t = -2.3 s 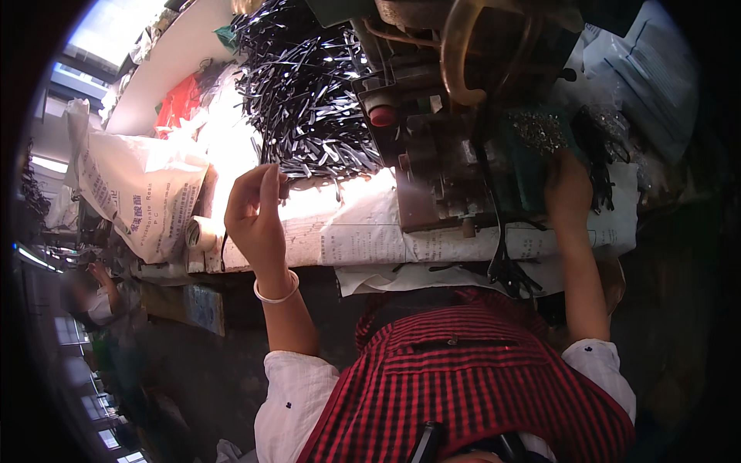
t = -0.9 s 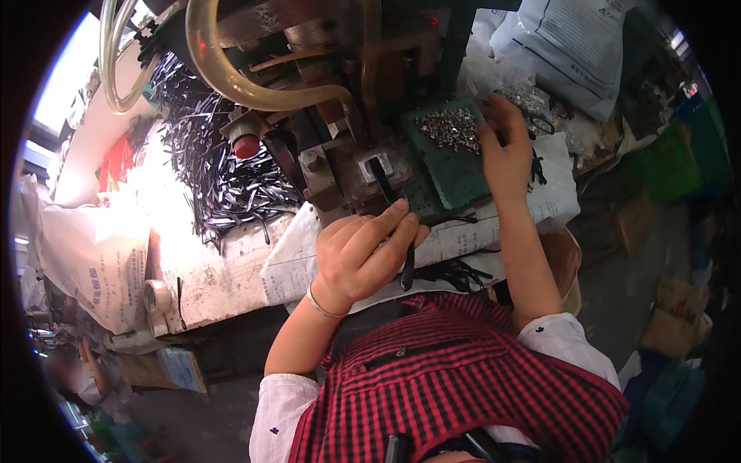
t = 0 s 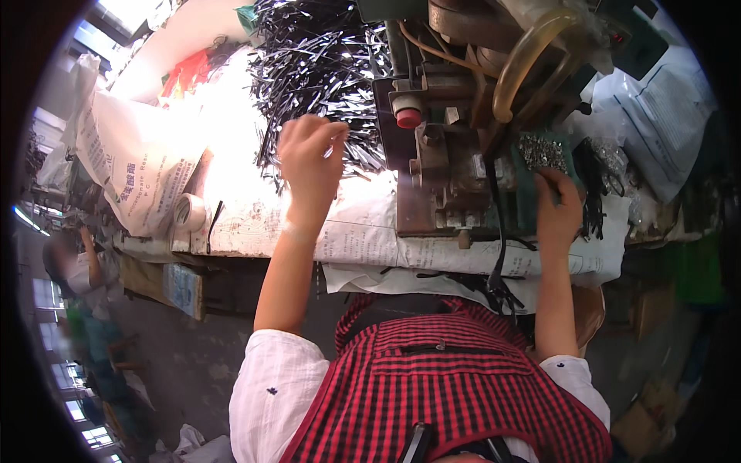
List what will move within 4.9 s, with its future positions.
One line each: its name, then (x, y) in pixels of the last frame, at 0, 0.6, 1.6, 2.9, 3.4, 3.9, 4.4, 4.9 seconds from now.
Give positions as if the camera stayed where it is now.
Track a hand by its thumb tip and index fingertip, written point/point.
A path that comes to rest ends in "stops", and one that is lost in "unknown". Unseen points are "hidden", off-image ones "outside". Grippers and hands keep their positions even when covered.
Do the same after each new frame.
black eyeglass temple arm: hidden (302, 166) (505, 227) (504, 223) (504, 223) hidden hidden hidden
black eyeglass temple arm: hidden hidden hidden hidden (271, 146) (432, 249) (502, 221) (504, 224)
left hand: (343, 136)/(343, 126) (293, 155)/(293, 151) (498, 233)/(509, 225) (233, 138)/(234, 141) (283, 142)/(282, 140) (453, 214)/(456, 205) (497, 219)/(505, 217) (363, 224)/(364, 213)
right hand: (542, 180)/(545, 171) (577, 228)/(579, 219) (563, 172)/(581, 145) (569, 193)/(570, 184) (520, 163)/(544, 136) (492, 162)/(520, 121) (553, 185)/(557, 177) (555, 199)/(556, 194)

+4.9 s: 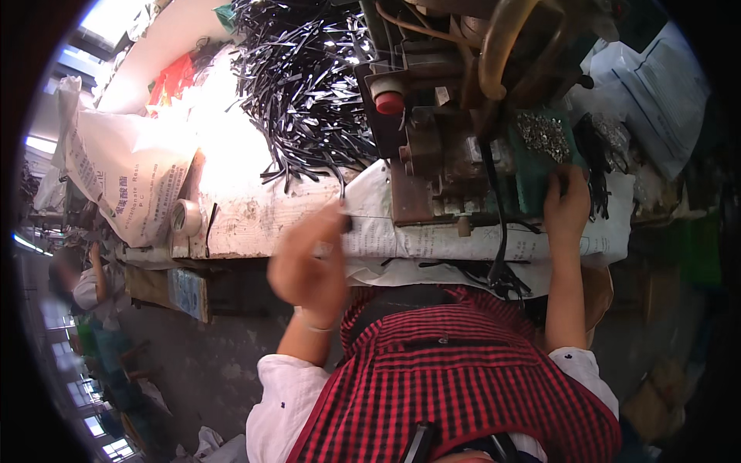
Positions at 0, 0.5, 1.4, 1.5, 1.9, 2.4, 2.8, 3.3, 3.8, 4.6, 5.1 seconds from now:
black eyeglass temple arm: hidden (272, 165) (313, 161) (330, 180) (494, 215) (493, 212) (492, 208) (492, 208) (492, 208) hidden hidden
black eyeglass temple arm: hidden hidden hidden hidden hidden hidden hidden (244, 146) (294, 150) (485, 216) (479, 211)
left hand: (347, 223)/(345, 212) (276, 160)/(276, 159) (335, 153)/(333, 149) (361, 157)/(352, 150) (492, 196)/(496, 194) (477, 216)/(488, 201) (294, 190)/(290, 184) (240, 148)/(238, 147) (313, 139)/(312, 138) (491, 197)/(497, 194) (485, 202)/(493, 197)
right hand: (554, 174)/(555, 170) (560, 176)/(560, 167) (485, 141)/(505, 112) (483, 139)/(505, 105) (559, 143)/(570, 113) (545, 179)/(547, 171) (549, 159)/(547, 147) (545, 163)/(546, 153) (499, 136)/(504, 120) (536, 162)/(528, 143) (545, 160)/(545, 150)

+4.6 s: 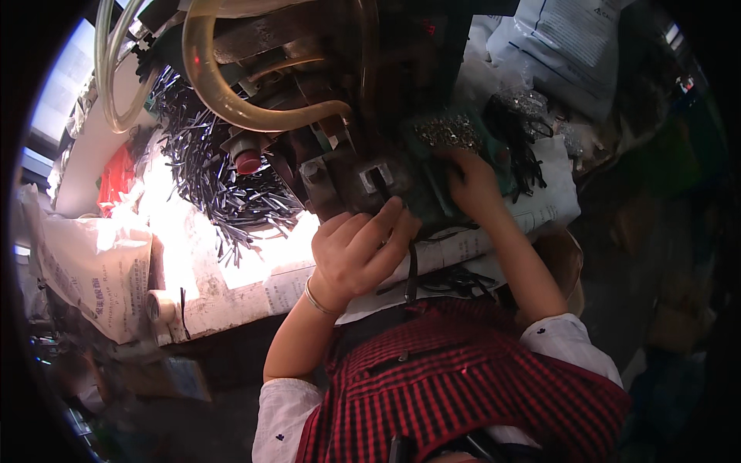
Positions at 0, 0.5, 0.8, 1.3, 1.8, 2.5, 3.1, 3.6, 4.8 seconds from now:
black eyeglass temple arm: hidden hidden hidden hidden (268, 217) (246, 222) (402, 234) stops
left hand: (402, 217)/(403, 213) (400, 222)/(401, 217) (309, 254)/(307, 246) (227, 246)/(225, 241) (284, 222)/(281, 213) (282, 199)/(259, 193) (405, 222)/(402, 221) (402, 306)/(395, 292) (264, 221)/(265, 224)
right hand: (451, 162)/(439, 147) (462, 156)/(459, 147) (481, 161)/(477, 152) (448, 156)/(450, 152) (467, 164)/(465, 153) (379, 185)/(382, 131) (477, 166)/(473, 155) (473, 160)/(471, 152) (388, 163)/(391, 139)

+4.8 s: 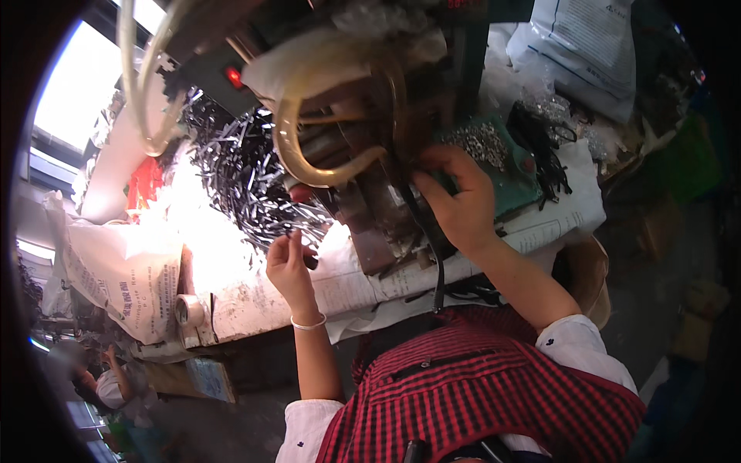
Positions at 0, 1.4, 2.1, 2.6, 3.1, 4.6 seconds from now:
black eyeglass temple arm: (292, 241) (434, 239) (434, 239) (434, 239) hidden hidden
black eyeglass temple arm: hidden hidden hidden (301, 234) (292, 248) (451, 224)
left hand: (297, 228)/(297, 231) (359, 308)/(352, 302) (275, 238)/(274, 228) (299, 215)/(303, 214) (331, 213)/(316, 206) (257, 229)/(256, 225)
right hand: (418, 172)/(420, 149) (497, 165)/(498, 157) (539, 189)/(537, 179) (421, 165)/(427, 136) (412, 199)/(411, 138) (495, 160)/(493, 152)

